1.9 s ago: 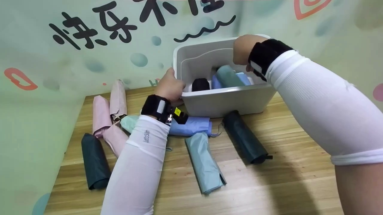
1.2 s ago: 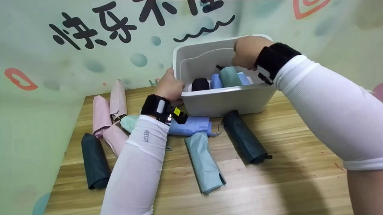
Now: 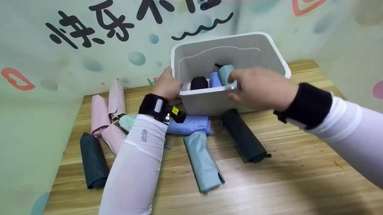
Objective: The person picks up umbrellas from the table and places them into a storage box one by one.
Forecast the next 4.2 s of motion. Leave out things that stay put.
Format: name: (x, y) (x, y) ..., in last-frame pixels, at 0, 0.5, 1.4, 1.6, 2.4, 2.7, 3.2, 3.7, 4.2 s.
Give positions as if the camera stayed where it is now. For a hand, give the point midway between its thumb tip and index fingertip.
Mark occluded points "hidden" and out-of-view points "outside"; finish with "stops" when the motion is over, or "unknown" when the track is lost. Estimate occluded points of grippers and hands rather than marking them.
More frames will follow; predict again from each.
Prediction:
dark green folded umbrella: (244, 137) (244, 137) (243, 135) (239, 135) (248, 143) (248, 140) (264, 148) (264, 147) (252, 136)
right hand: (228, 87) (232, 117) (236, 125) (238, 129) (243, 130) (247, 121) (245, 128) (243, 126) (225, 110)

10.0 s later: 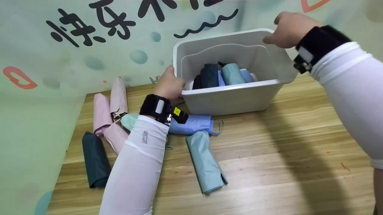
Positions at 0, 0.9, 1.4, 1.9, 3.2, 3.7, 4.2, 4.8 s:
dark green folded umbrella: (96, 160) (96, 160) (96, 160) (96, 160) (98, 161) (94, 162) (89, 131) (130, 79)
left hand: (181, 70) (180, 69) (181, 69) (151, 79) (97, 139) (90, 145) (94, 123) (127, 77)
right hand: (271, 26) (279, 50) (277, 52) (277, 54) (273, 55) stops

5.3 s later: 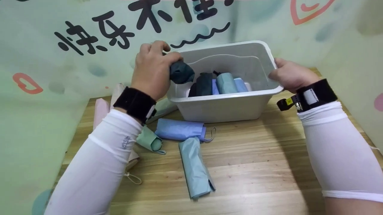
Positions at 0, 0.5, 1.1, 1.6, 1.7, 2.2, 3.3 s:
dark green folded umbrella: (175, 70) (201, 76) (199, 85) (194, 89) (193, 90) (188, 87) (188, 87)
left hand: (174, 61) (201, 63) (201, 74) (195, 75) (195, 72) (154, 57) (98, 98)

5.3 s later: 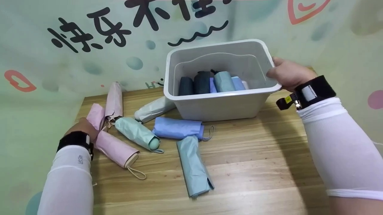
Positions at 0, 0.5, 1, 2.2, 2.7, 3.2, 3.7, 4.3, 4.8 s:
pink folded umbrella: hidden hidden (84, 125) (123, 82) (162, 68) (190, 69) (204, 77) (201, 83) (192, 82)

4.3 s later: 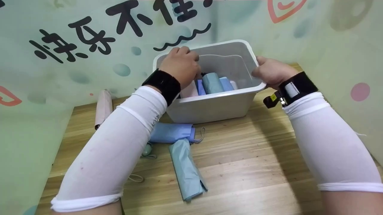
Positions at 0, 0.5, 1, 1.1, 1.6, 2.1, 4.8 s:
pink folded umbrella: (187, 85) (180, 86) stops
left hand: (193, 71) (187, 64) (164, 54) (156, 53) (125, 63) (101, 85) unknown

